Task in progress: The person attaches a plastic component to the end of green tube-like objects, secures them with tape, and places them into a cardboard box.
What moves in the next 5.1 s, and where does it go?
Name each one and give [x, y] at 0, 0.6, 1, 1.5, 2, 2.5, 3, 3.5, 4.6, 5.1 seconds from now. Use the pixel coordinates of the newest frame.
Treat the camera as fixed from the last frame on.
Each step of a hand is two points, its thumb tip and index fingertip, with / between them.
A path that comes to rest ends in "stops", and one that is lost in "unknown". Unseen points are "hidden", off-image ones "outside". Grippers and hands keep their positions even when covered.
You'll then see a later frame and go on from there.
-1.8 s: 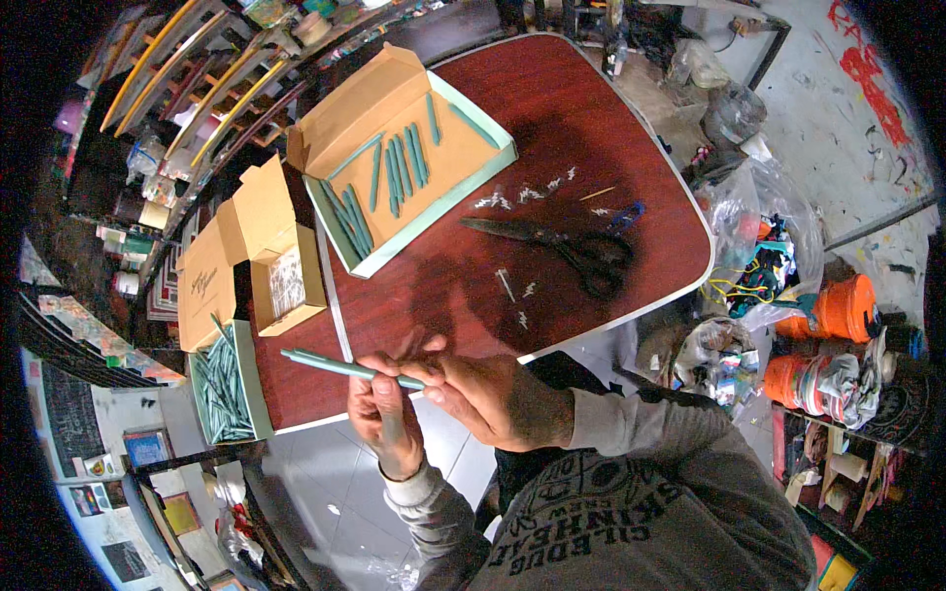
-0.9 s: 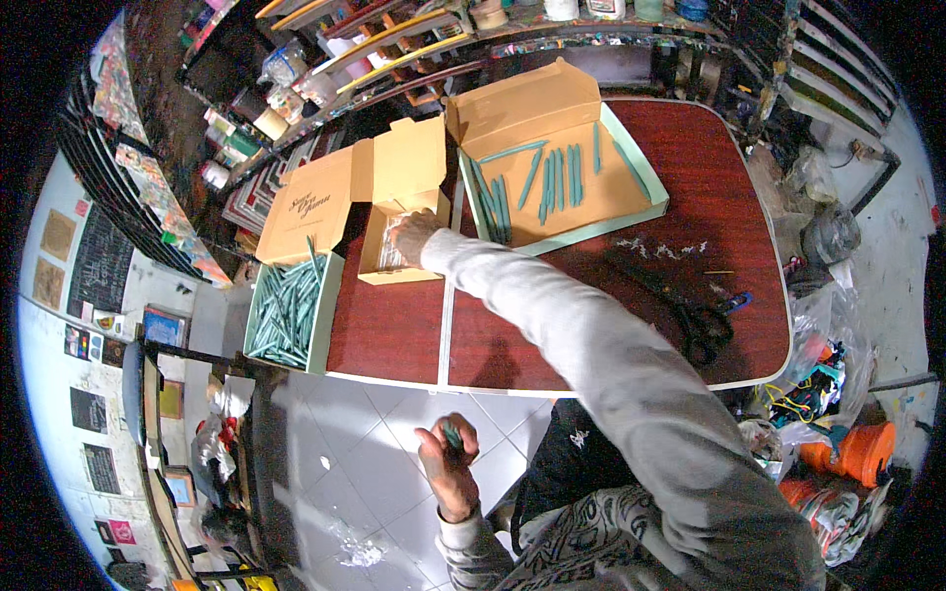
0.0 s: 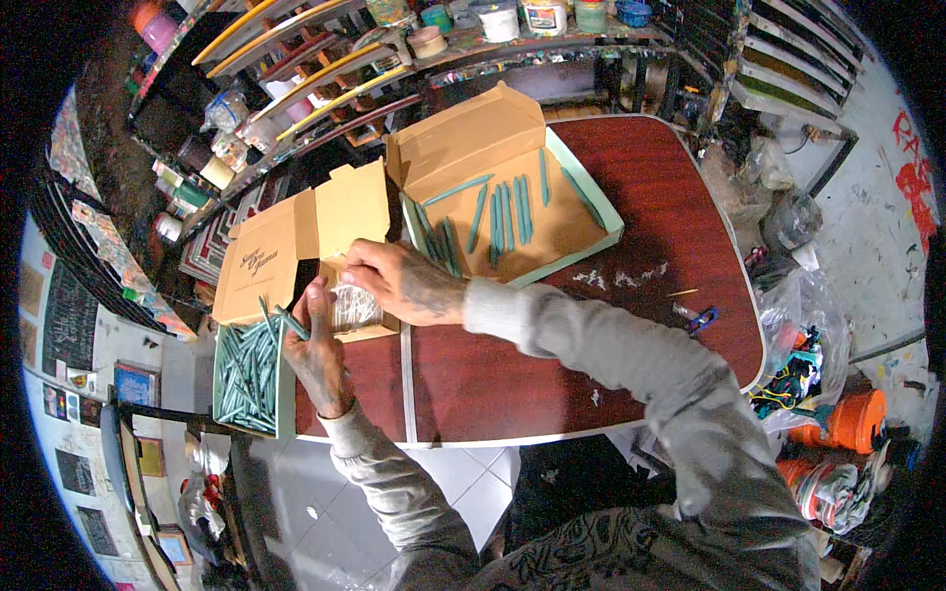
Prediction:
green pen-like tube: [294, 325] [389, 220] [418, 171] [489, 135] [519, 150] [568, 179] [551, 178] [558, 187] [561, 177] [573, 181]
clear sticker strip with white lettering: [340, 284] [475, 214] [530, 155] [594, 130] [618, 123] [633, 129] [631, 135] [629, 136] [630, 103] [634, 103]
left hand: [309, 296]/[315, 290] [463, 204]/[456, 203] [482, 142]/[471, 138] [541, 108]/[529, 103] [601, 131]/[591, 126] [621, 148]/[617, 127] [616, 142]/[611, 131] [615, 142]/[607, 131] [619, 125]/[608, 101] [624, 128]/[615, 100]
right hand: [346, 279]/[352, 275] [498, 213]/[500, 219] [577, 152]/[577, 156] [606, 139]/[605, 122] [633, 141]/[625, 109] [633, 144]/[646, 115] [642, 160]/[639, 118] [638, 150]/[636, 122] [634, 118]/[656, 98] [639, 117]/[654, 98]

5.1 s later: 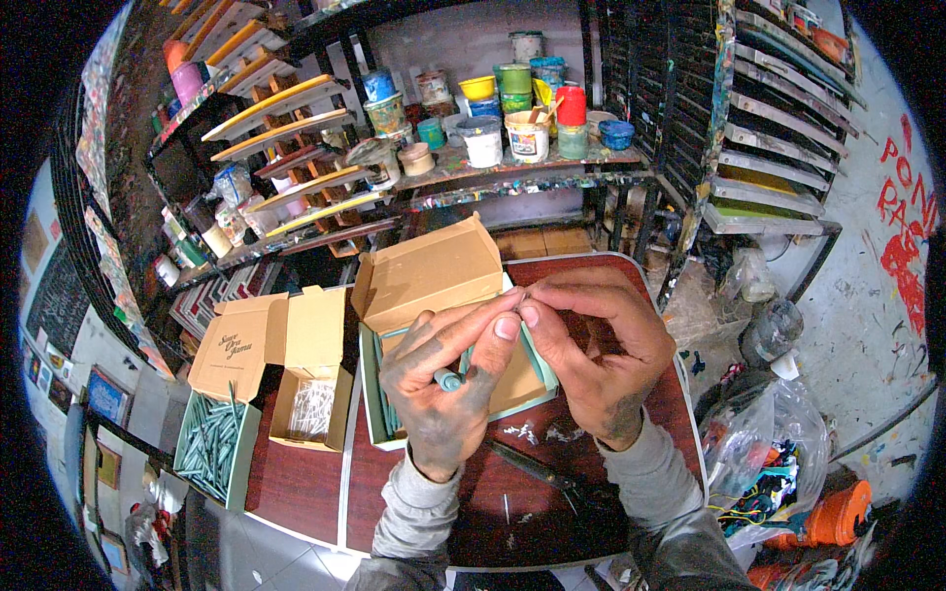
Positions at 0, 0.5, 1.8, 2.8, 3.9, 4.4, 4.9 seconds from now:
green pen-like tube: [448, 381] [452, 383] [464, 393] [459, 392] [446, 394] [443, 410] [459, 393]
clear sticker strip with white lettering: [525, 297] [529, 299] [537, 307] [524, 315] [525, 336] [506, 309] [519, 305]
left hand: [512, 324]/[506, 294] [515, 326]/[509, 296] [524, 328]/[520, 301] [516, 326]/[503, 286] [521, 349]/[505, 329] [510, 347]/[498, 333] [517, 340]/[502, 328]
right hand: [528, 313]/[544, 293] [530, 314]/[548, 297] [539, 318]/[553, 307] [527, 339]/[539, 314] [541, 331]/[556, 312] [533, 340]/[529, 296] [532, 326]/[527, 313]

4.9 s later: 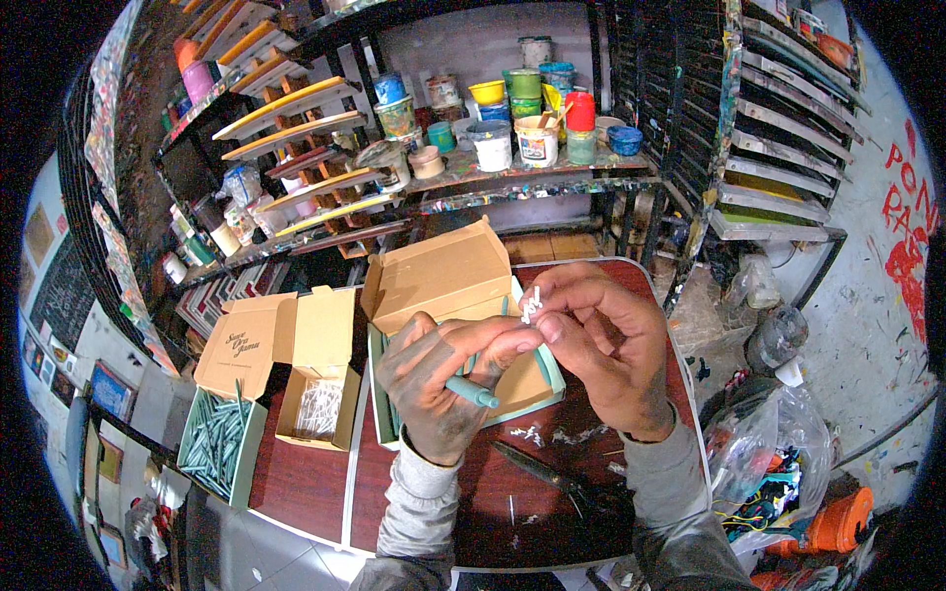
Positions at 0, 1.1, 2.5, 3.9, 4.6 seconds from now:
green pen-like tube: [470, 392] [483, 314] [493, 341] [500, 346] [504, 346]
clear sticker strip with white lettering: [531, 306] [524, 333] [501, 341] stops
left hand: [528, 341]/[514, 329] [482, 324]/[496, 267] [452, 295]/[448, 268] [468, 313]/[468, 283] [475, 318]/[468, 290]
right hand: [543, 327]/[539, 314] [545, 350]/[542, 333] [512, 356]/[511, 344] stops

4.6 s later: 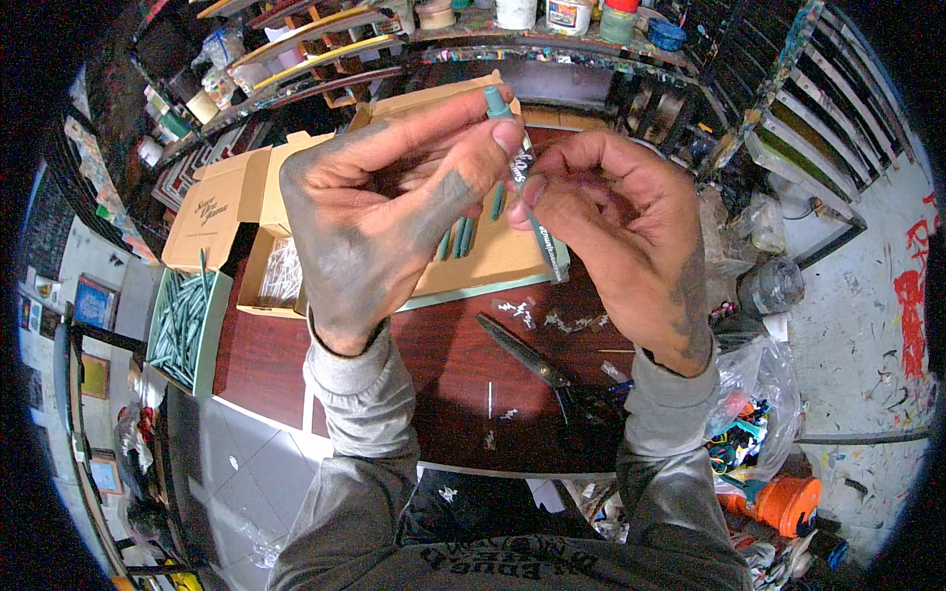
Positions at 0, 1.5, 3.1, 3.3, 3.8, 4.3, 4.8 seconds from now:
green pen-like tube: [525, 183] [508, 174] [463, 142] [454, 133] [457, 129] [462, 113] [455, 111]
clear sticker strip with white lettering: [523, 174] [511, 191] [487, 181] [481, 183] [486, 177] [500, 175] [495, 181]
left hand: [491, 132]/[483, 103] [463, 106]/[451, 82] [441, 97]/[402, 57] [428, 88]/[390, 55] [424, 75]/[381, 43] [480, 112]/[483, 103] [472, 107]/[480, 104]
right hand: [528, 199]/[533, 182] [522, 188]/[519, 190] [507, 223]/[511, 208] [502, 230]/[507, 214] [502, 219]/[512, 222] [508, 212]/[517, 209] [509, 233]/[522, 226]

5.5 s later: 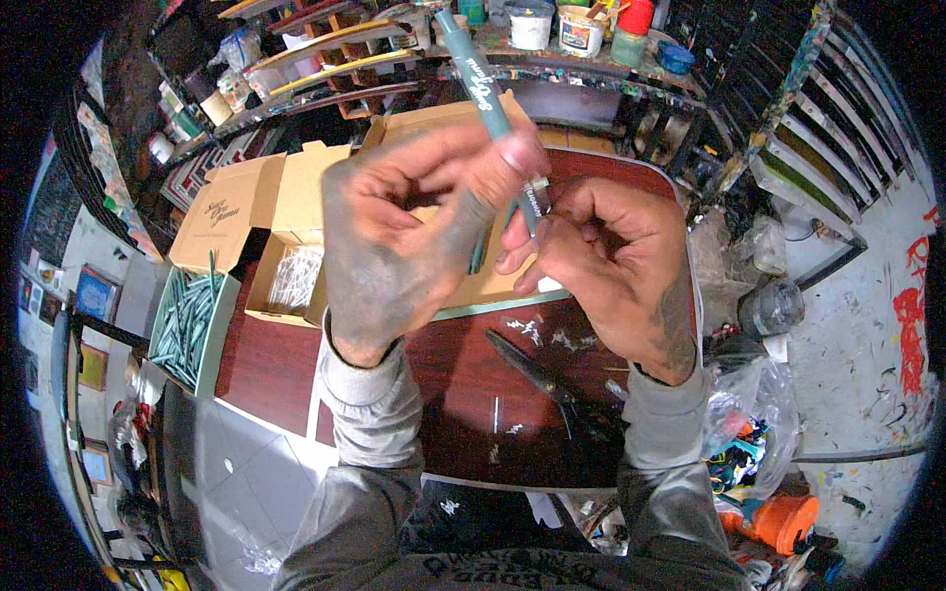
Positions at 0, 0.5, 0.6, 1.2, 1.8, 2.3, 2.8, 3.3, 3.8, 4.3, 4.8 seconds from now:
green pen-like tube: [497, 121] [491, 110] [478, 108] [489, 110] [472, 113] [458, 114] [448, 110] [442, 112] [435, 113] stops
clear sticker strip with white lettering: [534, 204] [534, 198] [528, 219] [535, 200] [528, 207] [525, 255] [530, 269] [530, 274] [538, 276] [556, 280] hidden
left hand: [526, 158]/[526, 145] [527, 155]/[524, 144] [521, 152]/[517, 142] [530, 152]/[527, 139] [510, 149]/[509, 125] [493, 141]/[497, 115] [483, 136]/[486, 110] [477, 137]/[481, 110] [468, 133]/[474, 110] [461, 137]/[469, 109] [470, 144]/[476, 117]
right hand: [527, 235]/[533, 248] [533, 217]/[540, 219] [530, 218]/[536, 220] [539, 219]/[542, 232] [519, 237]/[533, 242] [519, 239]/[535, 249] [515, 240]/[530, 248] [515, 242]/[527, 250] [516, 245]/[527, 252] [536, 253]/[537, 254] [522, 231]/[521, 242]

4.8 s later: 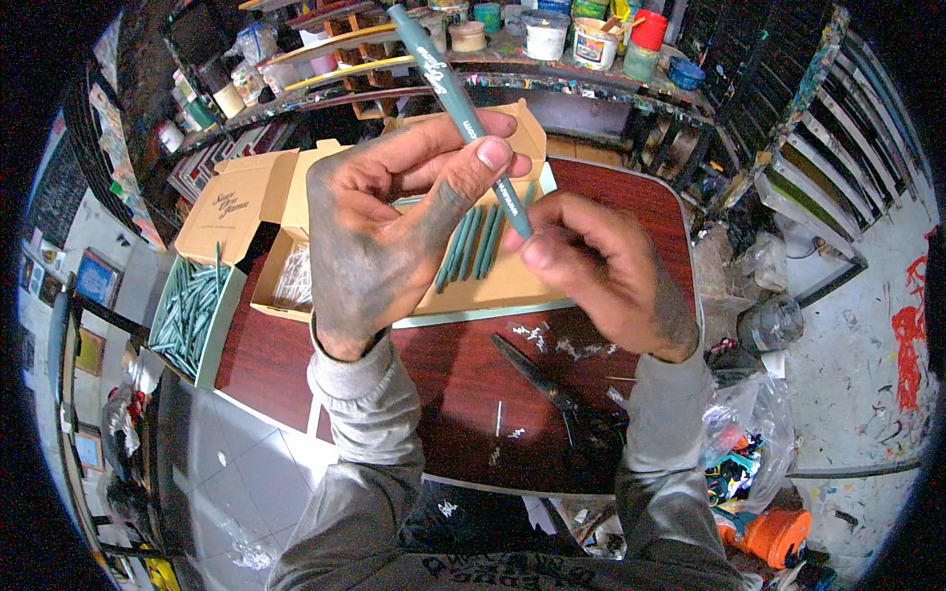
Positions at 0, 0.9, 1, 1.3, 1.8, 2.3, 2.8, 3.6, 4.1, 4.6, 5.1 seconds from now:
green pen-like tube: [466, 123] [577, 103] [589, 110] [660, 166] [671, 181] [684, 188] [693, 221] [689, 188] [707, 208] [690, 185] [679, 149]
left hand: [502, 148]/[506, 123] [574, 212]/[574, 170] [585, 221]/[584, 175] [624, 252]/[607, 136] [633, 272]/[605, 150] [649, 288]/[621, 163] [644, 292]/[628, 184] [644, 271]/[646, 259] [647, 297]/[650, 273] [651, 298]/[651, 304] [638, 286]/[637, 274]
right hand: [543, 236]/[539, 247] [593, 237]/[612, 205] [593, 229]/[615, 183] [631, 215]/[630, 199] [675, 188]/[648, 199] [731, 155]/[661, 211] [763, 155]/[712, 183] [734, 166]/[684, 195] [743, 183]/[709, 213] [668, 291]/[649, 270] [695, 217]/[667, 177]

